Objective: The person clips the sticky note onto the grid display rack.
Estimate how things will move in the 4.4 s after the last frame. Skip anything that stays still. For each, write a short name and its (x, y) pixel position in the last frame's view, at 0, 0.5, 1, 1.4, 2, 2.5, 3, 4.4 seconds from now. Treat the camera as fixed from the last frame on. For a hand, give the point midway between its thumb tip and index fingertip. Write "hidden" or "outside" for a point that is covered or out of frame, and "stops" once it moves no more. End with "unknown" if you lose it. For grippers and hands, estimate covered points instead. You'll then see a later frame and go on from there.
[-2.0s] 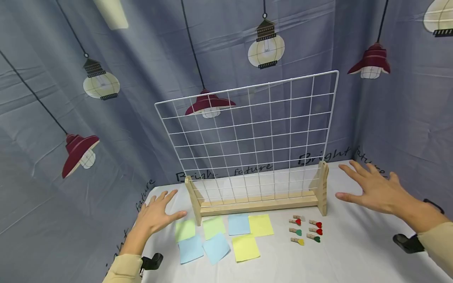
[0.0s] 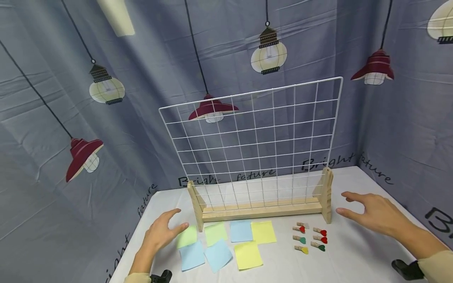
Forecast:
left hand: (189, 216) (189, 219) (190, 221) (190, 223) (188, 228) (189, 233) (188, 234) (185, 225)
right hand: (346, 203) (342, 206) (340, 209) (337, 211) (334, 214) (332, 218) (329, 222) (329, 224)

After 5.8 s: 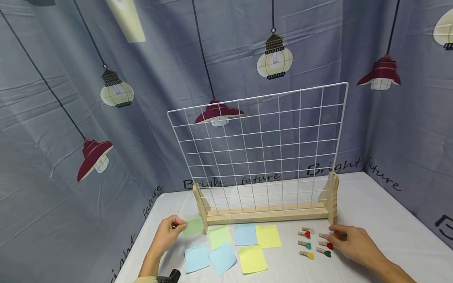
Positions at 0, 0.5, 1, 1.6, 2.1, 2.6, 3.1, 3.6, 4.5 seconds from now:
light green sticky note: (193, 227) (197, 224) (204, 222) (215, 220) (219, 220) (222, 218) stops
wooden clip with red heart: (325, 237) (325, 237) (325, 237) (325, 237) (325, 237) (326, 237) (329, 236) (330, 230) (327, 222)
left hand: (191, 226) (194, 225) (202, 222) (212, 219) (216, 218) (219, 216) stops

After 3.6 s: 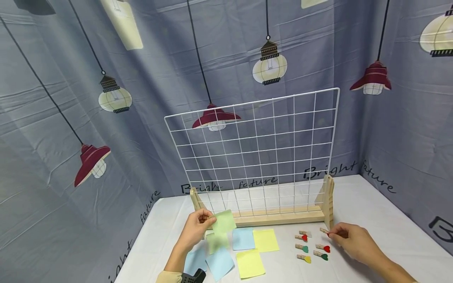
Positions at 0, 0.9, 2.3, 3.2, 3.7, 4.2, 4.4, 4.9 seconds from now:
light green sticky note: (223, 222) (222, 220) (225, 217) (230, 216) (229, 211) (229, 206) (229, 204) (229, 199)
wooden clip with red heart: (326, 232) (323, 224) (317, 217) (305, 212) (294, 207) (285, 200) (279, 198) (268, 196)
left hand: (220, 219) (219, 218) (221, 213) (227, 209) (225, 205) (225, 200) (224, 199) (224, 193)
right hand: (335, 235) (333, 227) (324, 216) (312, 211) (300, 206) (291, 199) (286, 197) (274, 194)

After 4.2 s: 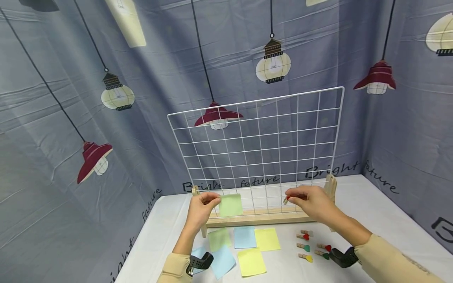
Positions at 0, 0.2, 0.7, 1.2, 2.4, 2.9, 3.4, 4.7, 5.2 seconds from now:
light green sticky note: (231, 205) (231, 203) (231, 198) (231, 194) (226, 183) (226, 179) stops
wooden clip with red heart: (287, 199) (281, 198) (270, 195) (261, 192) (241, 177) (235, 172) (229, 165) (225, 166) (225, 166)
left hand: (227, 199) (226, 198) (226, 192) (226, 187) (221, 176) (220, 173) stops
right hand: (293, 198) (288, 196) (277, 194) (268, 191) (247, 175) (241, 170) (235, 164) (231, 166) (231, 166)

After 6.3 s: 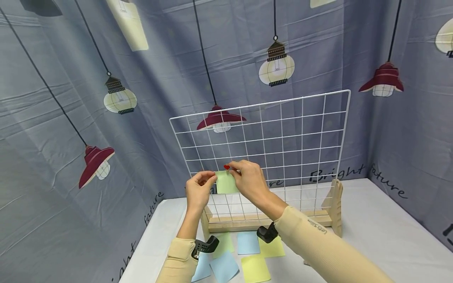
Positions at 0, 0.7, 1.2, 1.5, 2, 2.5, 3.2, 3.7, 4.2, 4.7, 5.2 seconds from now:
left hand: (221, 175) (221, 181) (224, 185) (226, 187) (226, 193) (225, 203) (214, 211) (208, 214) (205, 223) (203, 238) (202, 248)
right hand: (234, 169) (244, 177) (253, 185) (267, 186) (296, 186) (314, 189) (334, 197) (345, 204) (348, 209) (348, 212) (345, 214)

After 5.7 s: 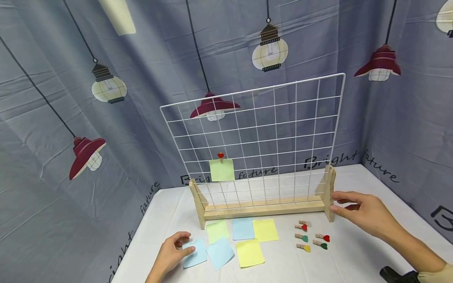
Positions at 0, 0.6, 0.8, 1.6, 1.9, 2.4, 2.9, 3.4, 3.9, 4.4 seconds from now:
light blue sticky note: (195, 253) (195, 253) (195, 253) (193, 247) (193, 244) (193, 225) (199, 215) (204, 208) stops
left hand: (199, 242) (197, 250) (197, 250) (191, 241) (190, 236) (190, 220) (195, 210) (199, 204) stops
right hand: (335, 202) (337, 204) (338, 205) (338, 205) (338, 205) (337, 204) (336, 205) (337, 205) (334, 212) (335, 219)

